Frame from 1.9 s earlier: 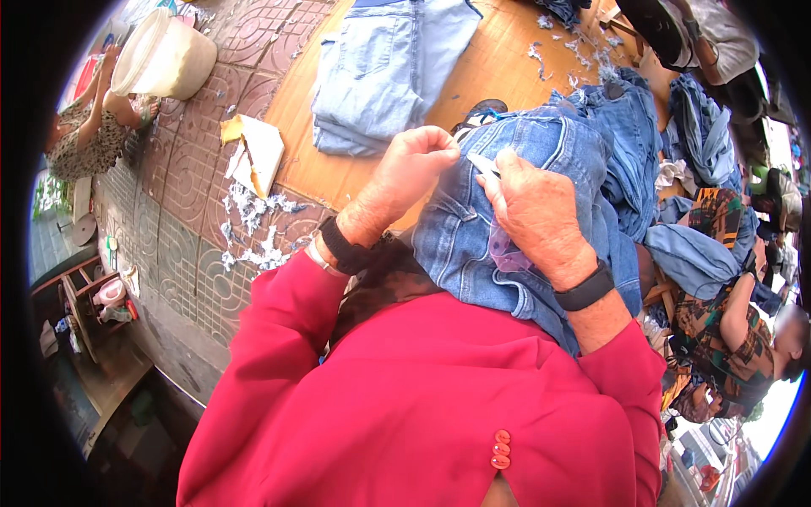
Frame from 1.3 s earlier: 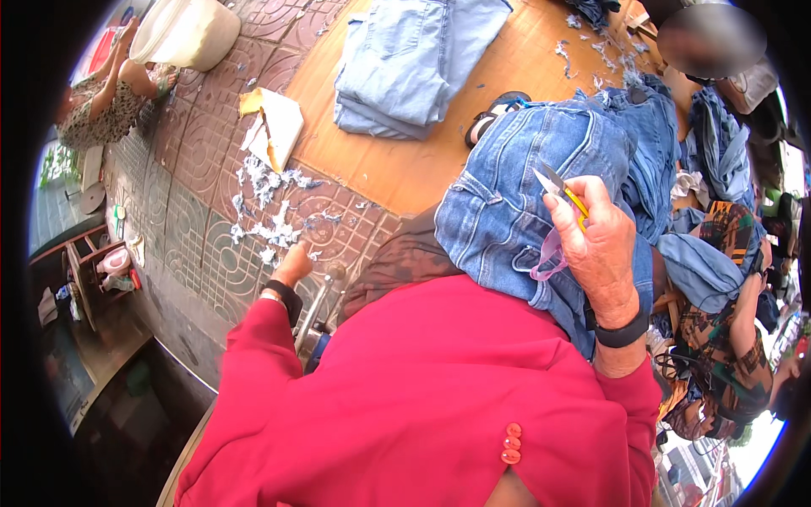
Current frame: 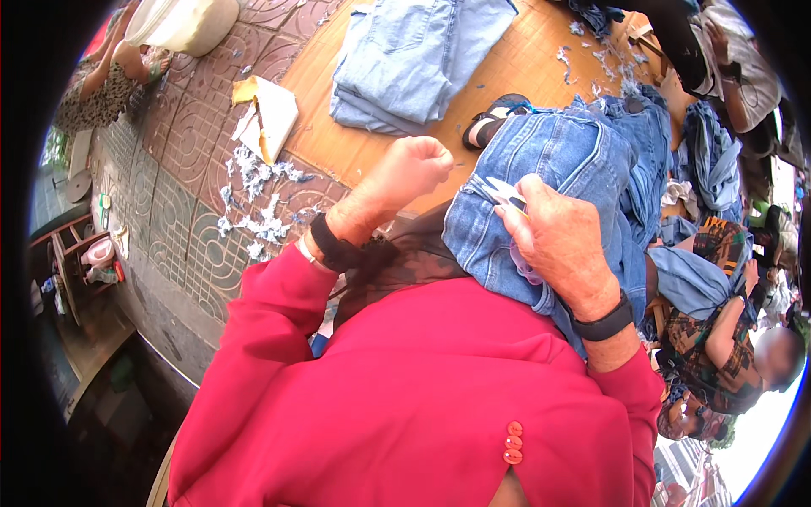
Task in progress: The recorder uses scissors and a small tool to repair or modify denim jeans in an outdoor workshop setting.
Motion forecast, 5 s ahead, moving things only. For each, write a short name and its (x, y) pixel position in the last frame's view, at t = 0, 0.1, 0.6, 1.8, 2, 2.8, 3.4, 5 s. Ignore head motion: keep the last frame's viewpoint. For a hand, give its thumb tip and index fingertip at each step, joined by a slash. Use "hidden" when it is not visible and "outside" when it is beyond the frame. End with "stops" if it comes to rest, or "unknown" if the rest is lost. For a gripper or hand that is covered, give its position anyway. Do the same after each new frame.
yellow-handled thread snips: (506, 194) (504, 193) (492, 186) (491, 186) (490, 186) (638, 241) (664, 269) (671, 261)
blue denim jeans with dark pocket lining: (545, 196) (545, 196) (545, 196) (545, 197) (544, 197) (544, 212) (544, 212) (594, 213)
left hand: (457, 161)/(450, 173) (461, 171)/(453, 183) (461, 170)/(455, 176) (465, 164)/(458, 163) (459, 161)/(451, 161) (289, 258)/(290, 259) (293, 210)/(295, 213) (544, 42)/(555, 64)
right hand: (504, 211)/(527, 204) (503, 211)/(525, 203) (490, 203)/(512, 193) (481, 192)/(504, 190) (480, 190)/(504, 190) (641, 235)/(637, 235) (671, 273)/(659, 269) (670, 251)/(662, 255)

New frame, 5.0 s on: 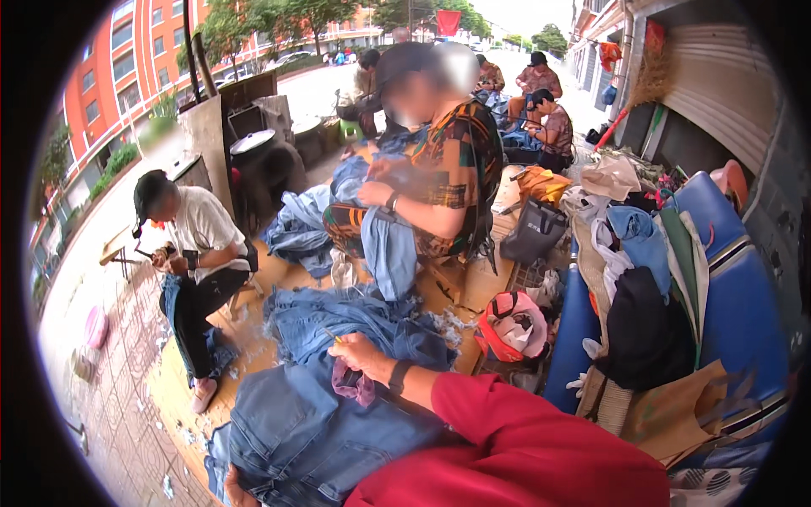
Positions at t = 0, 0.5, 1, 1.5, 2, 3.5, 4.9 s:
yellow-handled thread snips: (338, 342) (359, 255) (419, 373) (423, 384) (433, 359) (382, 399) (373, 400)
blue denim jeans with dark pocket lining: (317, 431) (280, 381) (330, 425) (337, 424) (341, 427) (331, 424) (338, 412)
left hand: (227, 461)/(240, 450) (131, 392)/(146, 373) (266, 476)/(272, 469) (291, 476)/(289, 464) outside (323, 438)/(316, 430) (349, 422)/(343, 420)
right hand: (328, 350)/(336, 354) (345, 272)/(351, 282) (411, 384)/(418, 388) (418, 399)/(422, 402) (426, 365)/(437, 364) (371, 407)/(375, 399) (367, 407)/(375, 399)

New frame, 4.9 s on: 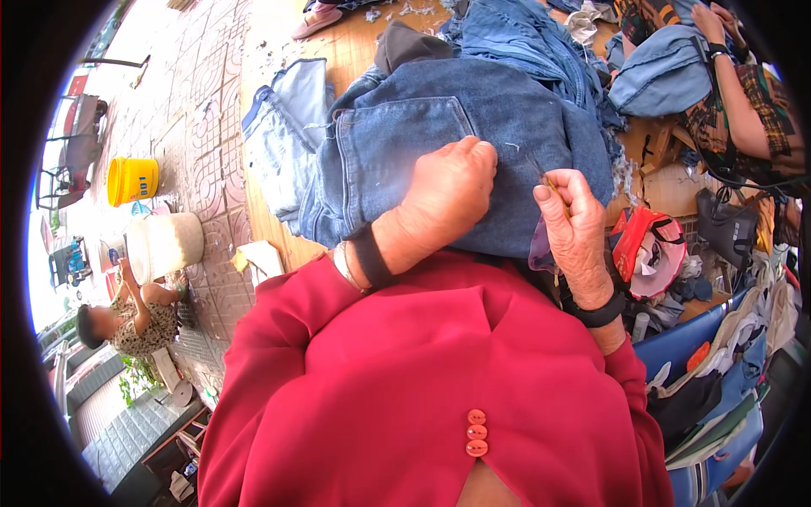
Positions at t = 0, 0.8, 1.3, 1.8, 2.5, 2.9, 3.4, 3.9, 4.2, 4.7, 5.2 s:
yellow-handled thread snips: (547, 184) (510, 188) (504, 186) (539, 179) (558, 166) (530, 144) (476, 123) (393, 105) (376, 111) (375, 113) (453, 84)
blue denim jeans with dark pocket lining: (475, 139) (475, 147) (475, 144) (462, 161) (462, 161) (462, 161) (462, 161) (447, 180) (433, 182) (418, 180) (409, 173)
left hand: (487, 171)/(484, 162) (465, 175)/(464, 173) (466, 176)/(466, 171) (399, 172)/(400, 172) (282, 316)/(282, 316) (261, 271)/(259, 266) (317, 127)/(321, 120) (350, 119)/(353, 122) (348, 116)/(354, 120) (345, 118)/(350, 121) (276, 274)/(280, 278)
right hand: (536, 186)/(547, 182) (499, 207)/(521, 183) (500, 200)/(516, 185) (527, 185)/(540, 179) (557, 175)/(562, 171) (529, 156)/(536, 150) (470, 135)/(485, 130) (379, 119)/(403, 106) (364, 124)/(385, 110) (362, 122)/(382, 113) (454, 85)/(461, 89)

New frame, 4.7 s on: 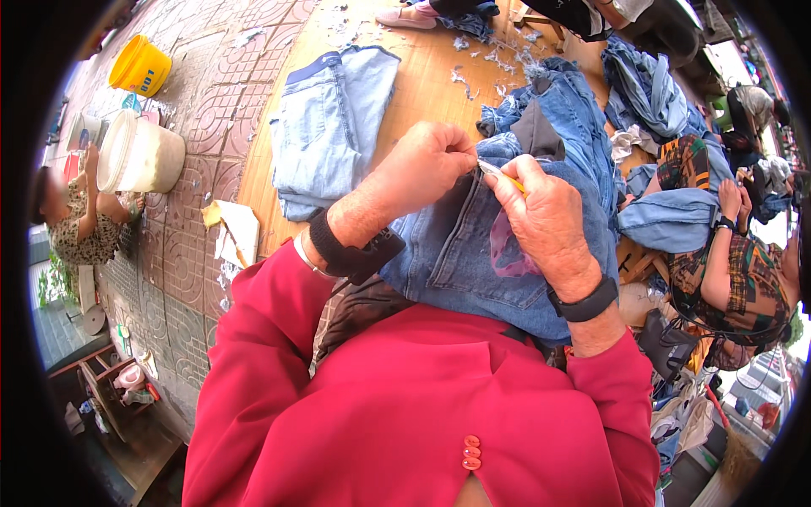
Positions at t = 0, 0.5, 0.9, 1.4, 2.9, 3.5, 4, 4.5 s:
yellow-handled thread snips: (504, 177) (578, 196) (601, 190) (584, 213) (489, 176) (531, 186) (498, 255) (467, 269)
blue denim jeans with dark pocket lining: (482, 241) (490, 237) (490, 237) (490, 237) (478, 251) (478, 245) (487, 230) (491, 223)
left hand: (469, 161)/(466, 163) (264, 254)/(266, 259) (283, 347)/(282, 348) (278, 255)/(279, 257) (456, 167)/(454, 165) (452, 172)/(450, 167) (435, 262)/(430, 254) (426, 263)/(423, 255)
right hand: (491, 179)/(508, 180) (581, 200)/(578, 202) (605, 202)/(603, 200) (585, 220)/(587, 215) (492, 186)/(511, 186) (529, 197)/(539, 198) (488, 264)/(505, 253) (461, 281)/(479, 263)

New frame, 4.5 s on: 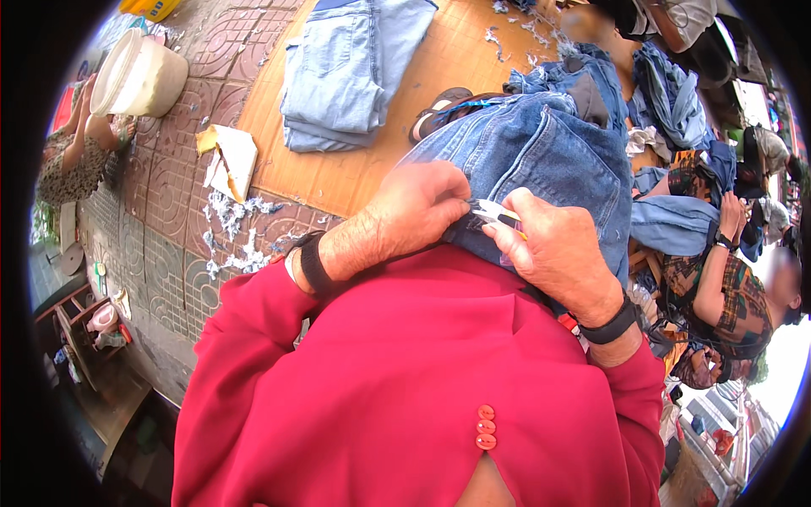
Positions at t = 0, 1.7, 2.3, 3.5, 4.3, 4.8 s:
yellow-handled thread snips: (504, 219) (591, 194) (613, 208) (629, 214) (639, 176) (735, 357)
blue denim jeans with dark pocket lining: (532, 177) (527, 189) (527, 189) (523, 190) (546, 195) (699, 176)
left hand: (457, 207)/(455, 198) (255, 284)/(257, 287) (249, 272)/(253, 276) (453, 110)/(463, 117) (481, 82)/(498, 92) unknown
right hand: (497, 230)/(517, 215) (594, 202)/(594, 199) (620, 209)/(613, 205) (617, 210)/(620, 208) (630, 176)/(631, 173) (739, 332)/(745, 330)

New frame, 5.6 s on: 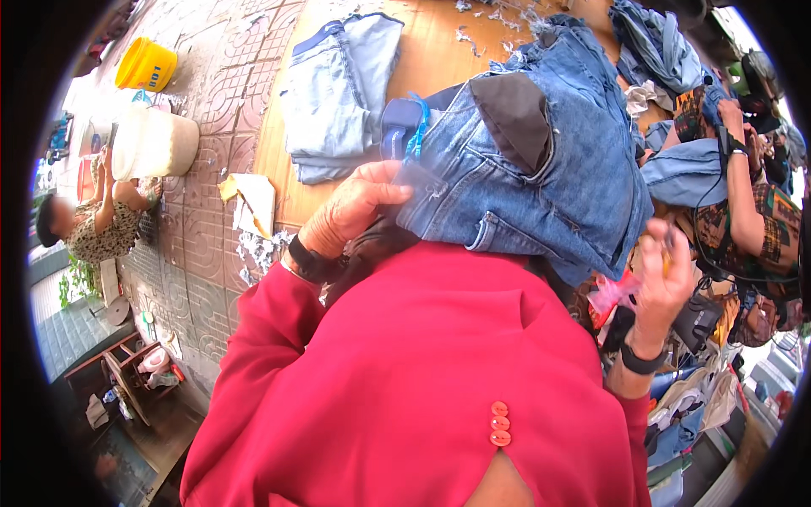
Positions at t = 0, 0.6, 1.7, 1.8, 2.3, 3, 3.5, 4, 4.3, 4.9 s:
yellow-handled thread snips: (668, 255) (668, 248) (616, 232) (615, 231) (609, 212) (578, 182) (602, 206) (576, 230) (563, 229) (556, 263)
blue denim jeans with dark pocket lining: (532, 177) (529, 182) (554, 181) (556, 181) (555, 182) (551, 181) (555, 176) stops
left hand: (407, 192)/(427, 181) (368, 176)/(368, 158) (472, 165)/(487, 177) (477, 164)/(494, 175) (527, 198)/(532, 183) (538, 198)/(542, 190) (533, 183)/(536, 179) (542, 183)/(541, 177) (537, 176)/(537, 171) (533, 164)/(538, 166)
right hand: (640, 240)/(650, 224) (650, 234)/(653, 236) (604, 214)/(605, 218) (604, 213)/(605, 216) (599, 199)/(605, 199) (573, 185)/(582, 183) (585, 195)/(590, 195) (570, 230)/(580, 221) (556, 236)/(577, 225) (554, 253)/(574, 249)

